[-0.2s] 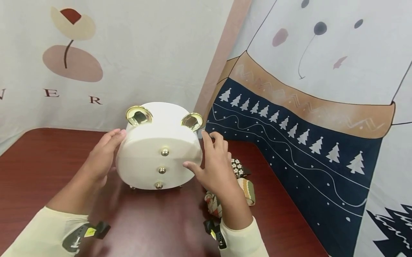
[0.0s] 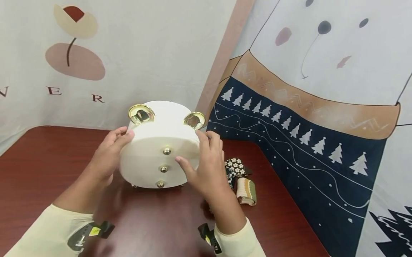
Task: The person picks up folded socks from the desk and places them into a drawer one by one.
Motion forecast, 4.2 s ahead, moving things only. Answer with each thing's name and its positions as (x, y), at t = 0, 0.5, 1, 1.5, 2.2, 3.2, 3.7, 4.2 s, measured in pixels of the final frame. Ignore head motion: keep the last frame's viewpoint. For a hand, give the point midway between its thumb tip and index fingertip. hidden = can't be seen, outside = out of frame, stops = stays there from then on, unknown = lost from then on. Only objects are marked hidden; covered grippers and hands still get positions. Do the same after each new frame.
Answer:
white drawer with curved front and gold knob: (164, 146) (164, 146) (165, 146) (164, 148) (163, 155) (162, 168) stops
right hand: (180, 145) (160, 151) (158, 152) (158, 154) (159, 166) (157, 183) (157, 187) (162, 190)

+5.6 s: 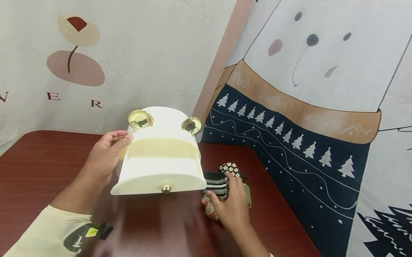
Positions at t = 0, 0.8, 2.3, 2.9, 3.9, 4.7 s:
folded beige argyle socks: (210, 208) (212, 205) (210, 206) (210, 206) (227, 192) (225, 165)
right hand: (212, 182) (206, 205) (209, 209) (207, 208) (221, 193) (217, 165)

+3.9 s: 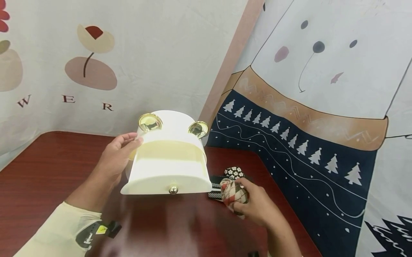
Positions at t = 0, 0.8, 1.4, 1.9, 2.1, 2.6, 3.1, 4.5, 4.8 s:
folded beige argyle socks: (233, 193) (231, 167) (218, 152) (197, 147) (189, 148) (178, 151) (173, 153) (161, 162) (161, 162)
right hand: (226, 195) (223, 168) (209, 153) (187, 149) (180, 149) (169, 151) (163, 154) (189, 143) (197, 145)

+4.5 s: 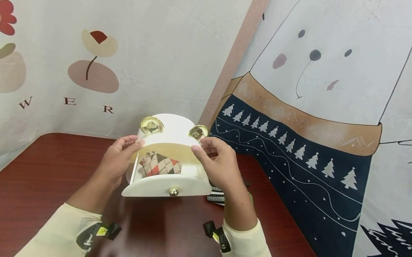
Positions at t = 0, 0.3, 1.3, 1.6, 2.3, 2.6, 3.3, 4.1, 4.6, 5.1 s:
right hand: (190, 146) (198, 148) (210, 156) (211, 160) (215, 167) (218, 169) (226, 174) (235, 182) (240, 192) (240, 197)

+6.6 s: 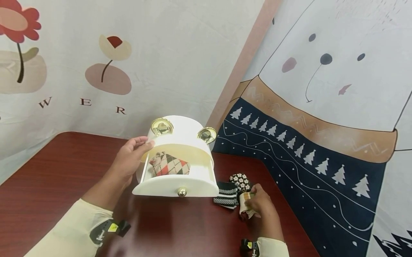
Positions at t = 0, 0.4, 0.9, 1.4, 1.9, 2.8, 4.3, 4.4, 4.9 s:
folded cream socks with orange and green stripes: (248, 204) (248, 205) (250, 201) (247, 194) (246, 182) (235, 160) (193, 164) (192, 165) (196, 167)
right hand: (243, 199) (243, 202) (245, 197) (243, 191) (240, 179) (229, 158) (190, 157) (189, 158) (198, 155)

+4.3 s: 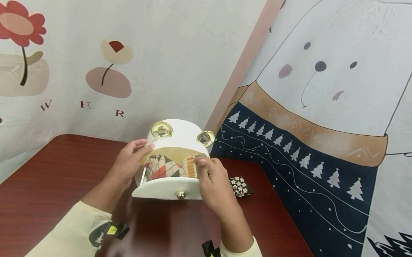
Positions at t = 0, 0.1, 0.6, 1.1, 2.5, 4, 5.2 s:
white drawer with curved front and gold knob: (177, 180) (177, 180) (177, 180) (177, 180) (177, 179) (179, 176) (179, 169)
right hand: (190, 160) (189, 160) (198, 158) (219, 157) (174, 194) (175, 193) (176, 184)

